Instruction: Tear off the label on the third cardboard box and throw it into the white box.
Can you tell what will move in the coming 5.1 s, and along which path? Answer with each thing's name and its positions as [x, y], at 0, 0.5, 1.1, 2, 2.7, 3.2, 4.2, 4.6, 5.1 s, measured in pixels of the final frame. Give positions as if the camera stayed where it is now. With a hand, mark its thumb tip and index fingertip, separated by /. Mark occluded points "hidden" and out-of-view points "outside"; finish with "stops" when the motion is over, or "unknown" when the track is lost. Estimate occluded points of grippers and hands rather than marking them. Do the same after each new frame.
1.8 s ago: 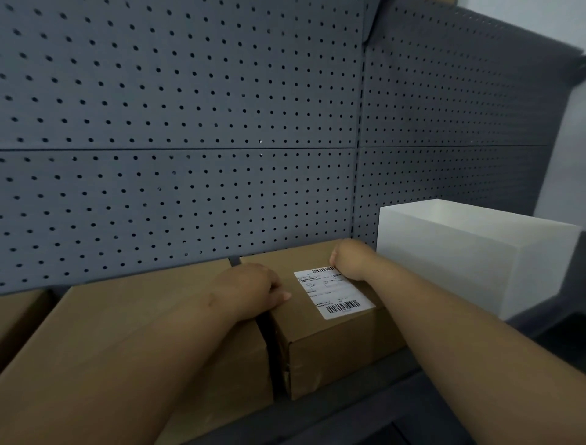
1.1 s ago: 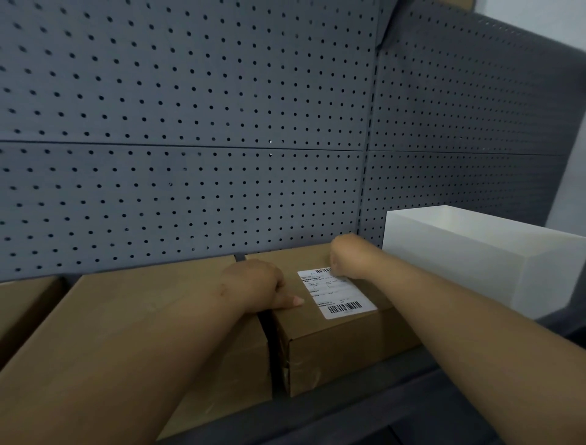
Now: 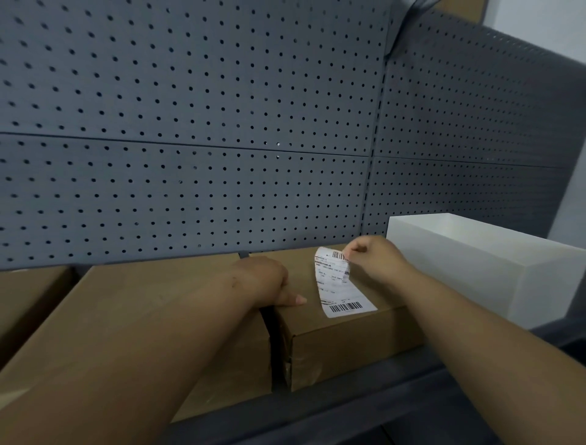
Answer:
white barcode shipping label: [339, 284] [337, 293] [341, 286] [298, 225] hidden hidden [291, 294] stops
left hand: [306, 299]/[282, 284] [305, 297]/[276, 291] [305, 298]/[278, 288] [298, 227]/[309, 218] [295, 266]/[302, 259] [293, 289]/[284, 291] [294, 298]/[284, 299] stops
right hand: [346, 252]/[344, 261] [302, 267]/[302, 262] [346, 263]/[341, 260] [312, 204]/[308, 209] [326, 311]/[329, 311] [332, 304]/[335, 315] [332, 302]/[340, 311] [324, 308]/[337, 310] [334, 304]/[348, 306]

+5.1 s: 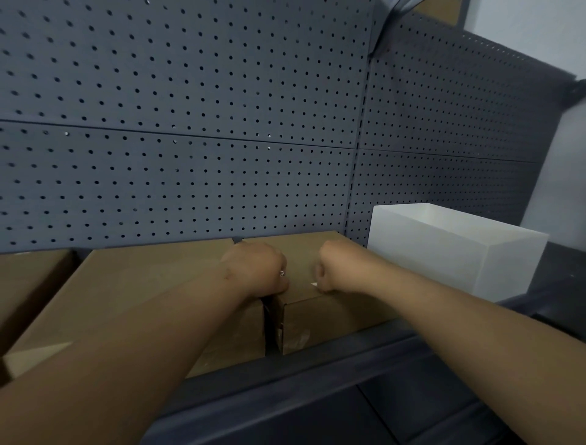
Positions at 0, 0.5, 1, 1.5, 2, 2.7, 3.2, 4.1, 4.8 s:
white barcode shipping label: [282, 273] [282, 273] [282, 268] [309, 239] [286, 242] [282, 236] [280, 245] [274, 236] [272, 242]
left hand: [283, 275]/[274, 277] [285, 273]/[275, 275] [286, 269]/[273, 275] [327, 238]/[320, 234] [286, 225]/[284, 237] [283, 235]/[272, 240] [279, 239]/[270, 244] [273, 231]/[268, 235] [270, 237]/[265, 237]
right hand: [321, 279]/[333, 279] [313, 277]/[325, 278] [374, 193]/[386, 212] [307, 226]/[322, 236] [321, 268]/[325, 272] [339, 266]/[340, 272] [300, 278]/[297, 280] [312, 252]/[314, 258] [299, 249]/[304, 260]

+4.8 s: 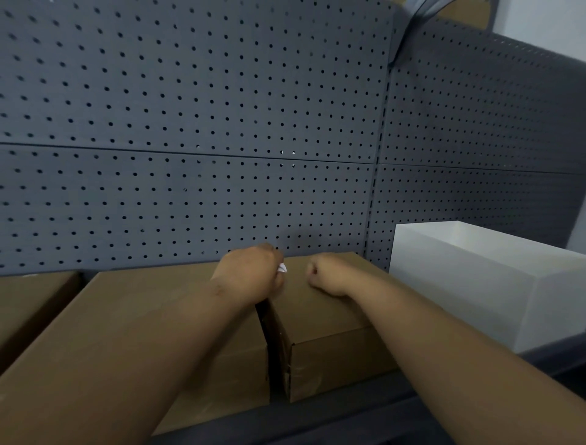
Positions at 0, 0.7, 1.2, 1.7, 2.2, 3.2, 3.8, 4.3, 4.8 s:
white barcode shipping label: [282, 268] [286, 270] [292, 274] [285, 278] [285, 277] [278, 271] [380, 267] [448, 254] [491, 246]
left hand: [280, 262]/[274, 262] [283, 266]/[278, 268] [289, 267]/[287, 267] [279, 272]/[276, 277] [280, 272]/[279, 274] [274, 264]/[277, 260] [394, 266]/[371, 267] [477, 227]/[469, 230] [498, 226]/[499, 222]
right hand: [312, 274]/[318, 287] [331, 303]/[332, 310] [364, 305]/[367, 317] [345, 305]/[346, 316] [328, 300]/[330, 311] [362, 294]/[364, 299] [471, 262]/[471, 278] [555, 237]/[551, 249] [533, 227]/[529, 234]

